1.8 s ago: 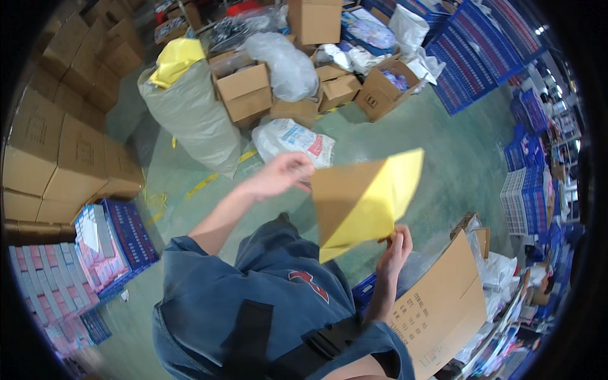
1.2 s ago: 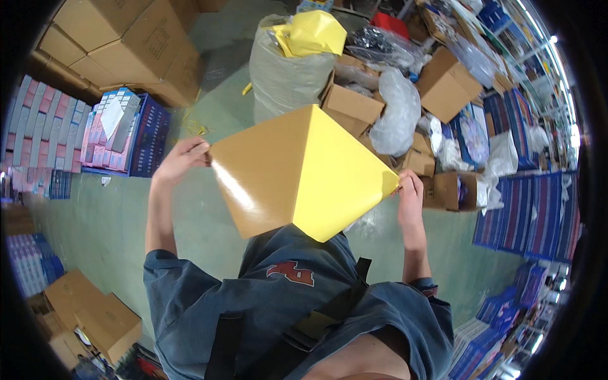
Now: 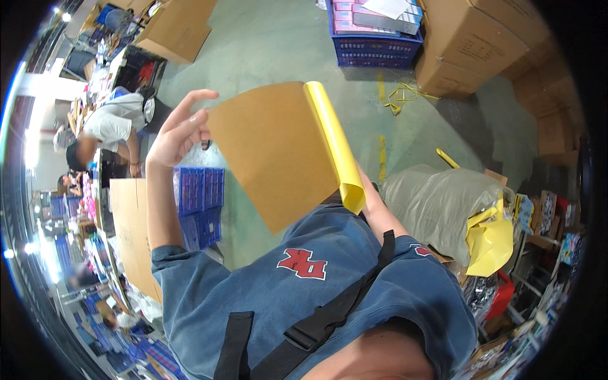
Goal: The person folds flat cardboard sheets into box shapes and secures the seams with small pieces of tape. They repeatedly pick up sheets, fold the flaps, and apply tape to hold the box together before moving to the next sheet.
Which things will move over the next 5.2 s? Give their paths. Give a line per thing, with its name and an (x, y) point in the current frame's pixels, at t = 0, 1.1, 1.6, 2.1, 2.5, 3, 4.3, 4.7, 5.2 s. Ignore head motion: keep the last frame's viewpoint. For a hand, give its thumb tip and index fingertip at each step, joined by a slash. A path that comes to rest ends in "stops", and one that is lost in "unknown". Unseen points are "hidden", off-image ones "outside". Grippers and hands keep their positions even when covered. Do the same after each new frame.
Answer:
brown printed adhesive label: (280, 152) (386, 158) (330, 92) (297, 131) (277, 150) (197, 175) (129, 229) (142, 240) (142, 248)
yellow backing paper: (334, 147) (458, 176) (514, 223) (489, 227) (491, 243) stops
left hand: (201, 111)/(215, 98) (281, 112)/(290, 110) (263, 67)/(272, 53) (262, 100)/(264, 77) (241, 126)/(242, 105) (173, 212)/(166, 204) (144, 252)/(144, 245) (159, 266)/(159, 264) (161, 257)/(162, 256)
right hand: (340, 141)/(324, 140) (489, 183)/(487, 186) (523, 232)/(523, 233) (463, 223)/(464, 220) (476, 178)/(480, 172) (222, 203)/(220, 194) (106, 221)/(107, 229) (117, 227)/(118, 226) (117, 244)/(117, 240)

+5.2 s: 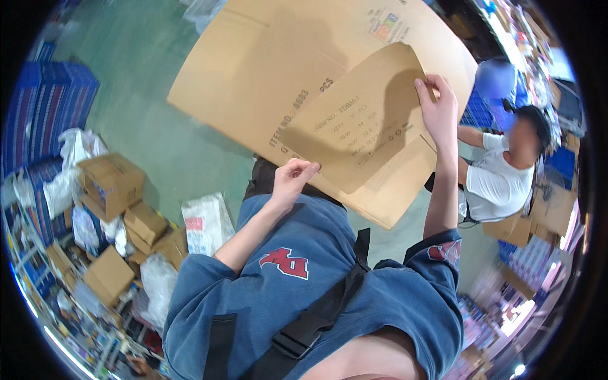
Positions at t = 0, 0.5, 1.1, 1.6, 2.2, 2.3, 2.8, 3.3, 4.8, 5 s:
brown printed adhesive label: (359, 122) (329, 129) (305, 128) (322, 122) (320, 122) (319, 122) (319, 123) (318, 128) (318, 128) (314, 123)
large flattened cardboard box: (328, 71) (328, 71) (328, 71) (328, 71) (328, 71) (328, 71) (328, 71) (328, 71) (328, 71) (352, 73)
left hand: (314, 168)/(314, 167) (296, 170)/(298, 172) (278, 174)/(278, 176) (300, 162)/(300, 166) (297, 161)/(298, 166) (298, 160)/(297, 167) (298, 168)/(288, 177) (277, 198)/(274, 202) (269, 193)/(272, 193) (274, 159)/(284, 156)
right hand: (420, 81)/(424, 80) (355, 76)/(357, 71) (333, 82)/(336, 79) (346, 74)/(349, 72) (346, 76)/(348, 75) (347, 76)/(348, 74) (313, 113)/(314, 93) (284, 84)/(301, 61) (318, 224)/(324, 222) (352, 218)/(346, 222)

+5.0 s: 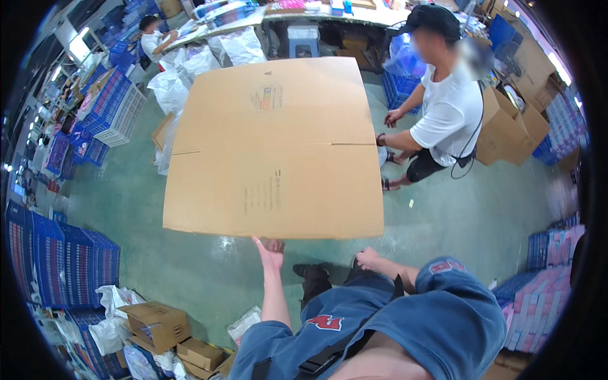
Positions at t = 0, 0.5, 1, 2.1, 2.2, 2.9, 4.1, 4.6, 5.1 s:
brown printed adhesive label: (262, 196) (239, 219) (181, 243) hidden hidden hidden (257, 198) (235, 176) hidden
large flattened cardboard box: (271, 147) (270, 168) (210, 191) (440, 84) (446, 86) (447, 63) (276, 149) (264, 133) (281, 137)
left hand: (255, 239)/(267, 238) (221, 249)/(224, 242) (167, 328)/(155, 309) (506, 291)/(512, 281) (508, 292)/(513, 280) (490, 272)/(493, 262) (258, 237)/(266, 227) (253, 230)/(264, 227) (320, 263)/(318, 264)
right hand: (356, 253)/(357, 261) (405, 182)/(389, 194) (363, 168)/(349, 172) (397, 189)/(380, 201) (403, 195)/(386, 205) (396, 190)/(380, 198) (368, 173)/(371, 165) (362, 216)/(367, 212) (414, 252)/(414, 254)

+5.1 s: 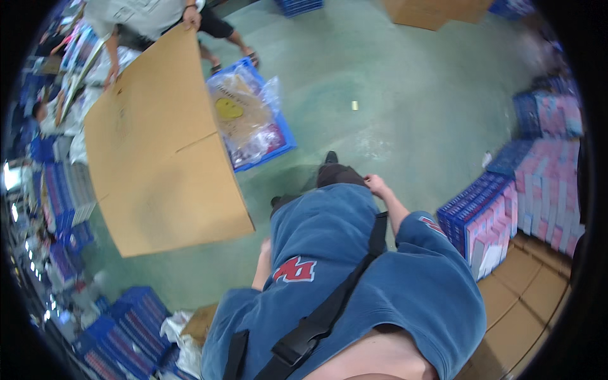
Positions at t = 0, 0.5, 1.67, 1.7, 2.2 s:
left hand: (269, 235)/(270, 233) (292, 169)/(288, 174) (360, 35)/(351, 37) (366, 30)/(357, 32) (409, 21)/(407, 20)
right hand: (363, 181)/(365, 181) (389, 153)/(388, 158) (417, 82)/(414, 87) (418, 80)/(416, 86) (432, 16)/(430, 21)

